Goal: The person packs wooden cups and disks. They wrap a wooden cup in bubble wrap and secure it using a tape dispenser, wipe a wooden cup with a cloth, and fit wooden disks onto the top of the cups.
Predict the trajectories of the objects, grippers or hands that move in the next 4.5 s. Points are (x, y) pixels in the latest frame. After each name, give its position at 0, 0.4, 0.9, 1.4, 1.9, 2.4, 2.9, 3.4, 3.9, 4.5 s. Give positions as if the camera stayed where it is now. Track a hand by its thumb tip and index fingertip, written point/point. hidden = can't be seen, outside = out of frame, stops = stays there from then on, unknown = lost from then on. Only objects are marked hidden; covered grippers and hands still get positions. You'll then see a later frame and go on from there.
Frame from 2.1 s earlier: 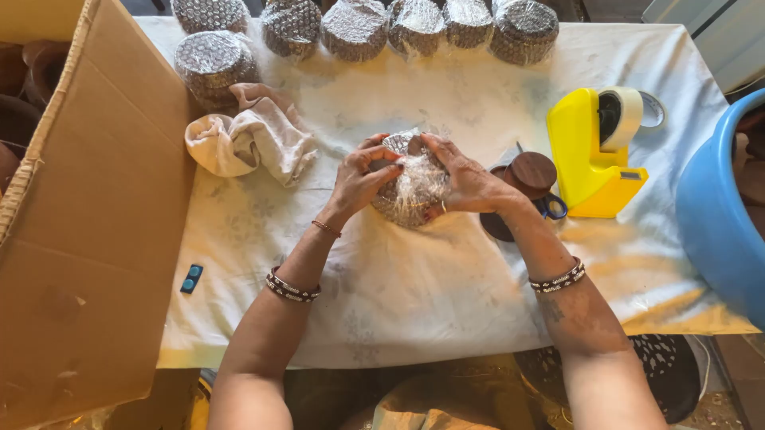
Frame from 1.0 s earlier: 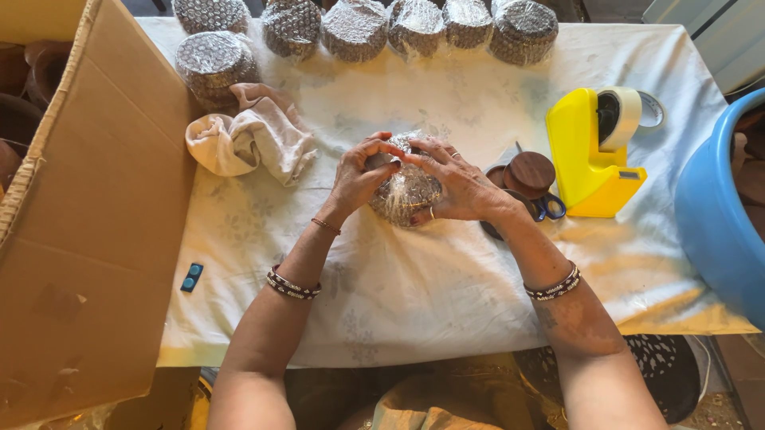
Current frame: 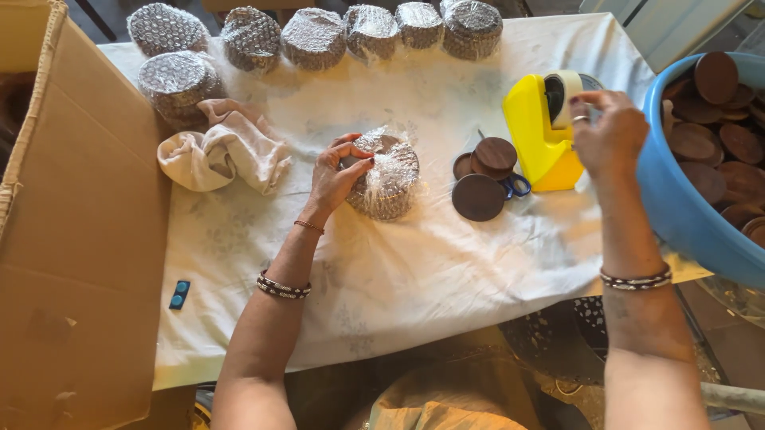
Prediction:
strip of clear tape: hidden hidden (576, 127) (582, 139) (578, 158) (583, 189) (520, 192) (371, 152) (372, 155) (382, 158)
right hand: (568, 107)/(574, 102) (578, 123)/(578, 138) (584, 126)/(583, 131) (600, 145)/(601, 148) (584, 166)/(582, 168) (588, 174)/(585, 172) (534, 159)/(535, 158) (365, 148)/(382, 159) (374, 150)/(384, 161) (380, 159)/(400, 171)

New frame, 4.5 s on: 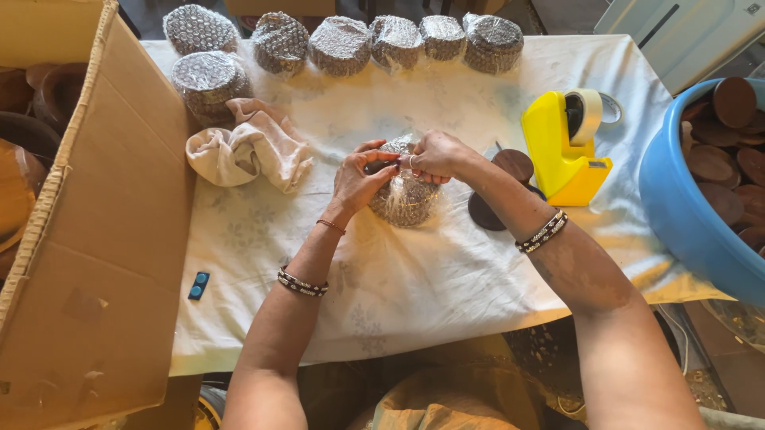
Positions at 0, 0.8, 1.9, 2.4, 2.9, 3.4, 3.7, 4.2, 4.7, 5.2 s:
bubble-wrapped wooden cup: (404, 188) (405, 184) (398, 178) (404, 156) (405, 159) (406, 149) (410, 140) (408, 136) (403, 140) (401, 139)
left hand: (396, 171)/(396, 155) (396, 171)/(396, 156) (371, 146)/(382, 138) (387, 161)/(377, 124) (399, 190)/(388, 139) (391, 159)/(366, 129) (388, 160)/(369, 130) (401, 182)/(362, 127) (360, 143)/(333, 116) (326, 154)/(332, 147)
right hand: (400, 163)/(419, 176) (427, 173)/(434, 184) (400, 230)/(390, 170) (423, 164)/(427, 136) (423, 166)/(423, 139) (425, 159)/(436, 121) (440, 139)/(446, 114) (437, 138)/(435, 128) (420, 156)/(440, 123) (417, 156)/(439, 125)

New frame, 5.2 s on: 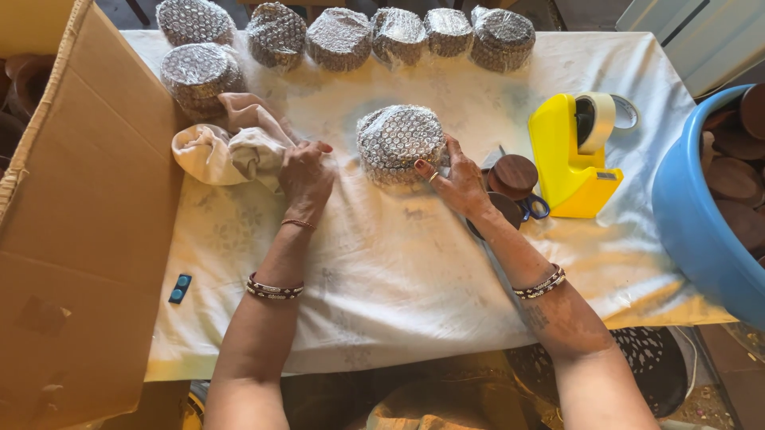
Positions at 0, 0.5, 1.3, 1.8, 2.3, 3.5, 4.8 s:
bubble-wrapped wooden cup: (400, 146) (399, 143) (377, 139) (317, 98) (276, 85) stops
beige cloth: (234, 146) (237, 142) (237, 142) (237, 142) (237, 142) (211, 151) (218, 152)
left hand: (322, 157)/(330, 151) (403, 192)/(399, 142) (393, 176)/(408, 138) (333, 126)/(344, 90) (289, 108)/(294, 81) (240, 178)/(224, 159) unknown
right hand: (416, 165)/(442, 132) (423, 159)/(439, 129) (399, 194)/(420, 139) (395, 202)/(399, 164) (393, 202)/(398, 166) (393, 200)/(396, 166) (394, 195)/(397, 163)

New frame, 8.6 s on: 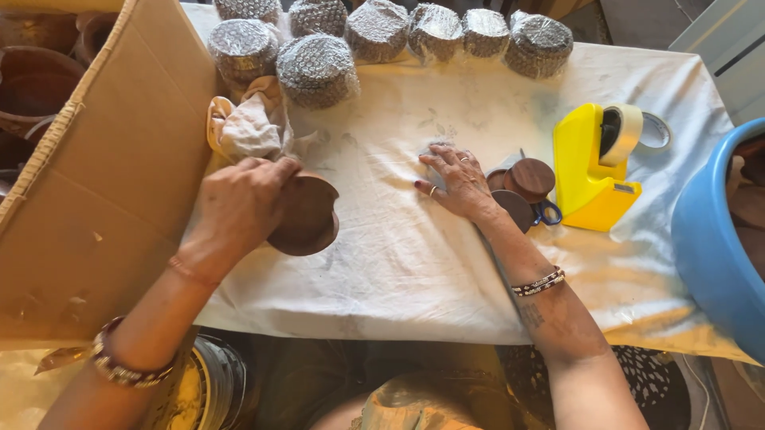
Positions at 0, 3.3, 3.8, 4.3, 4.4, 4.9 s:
shallow notched wooden cup: (300, 214) (313, 205) stops
tall ridged wooden cup: hidden hidden hidden (75, 262) (197, 271) (238, 151)

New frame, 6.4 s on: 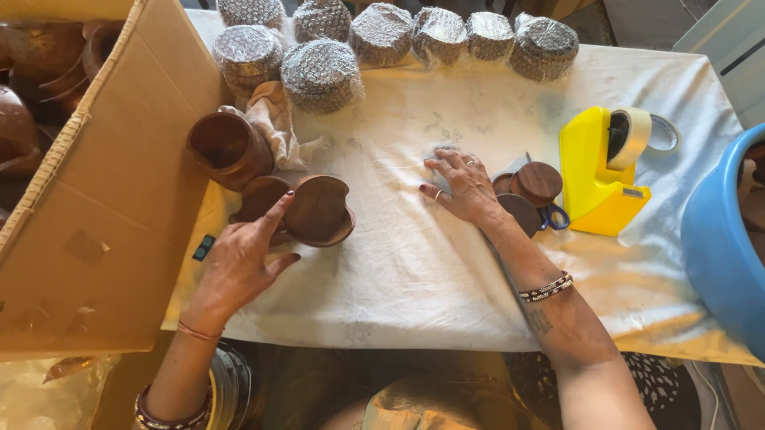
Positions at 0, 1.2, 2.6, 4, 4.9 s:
beige cloth: (275, 122) (268, 110) (415, 161) (433, 178) (440, 175)
shallow notched wooden cup: (262, 203) (224, 223) stops
tall ridged wooden cup: (229, 149) (229, 149) (229, 149) (229, 149) (399, 152)
left hand: (296, 259)/(290, 193) (294, 156)/(274, 113) (419, 159)/(404, 136) (307, 125)/(298, 88) (405, 178)/(433, 144)
right hand: (422, 190)/(428, 163) (422, 188)/(428, 162) (438, 182)/(434, 155) (433, 195)/(423, 157) (436, 191)/(439, 155)

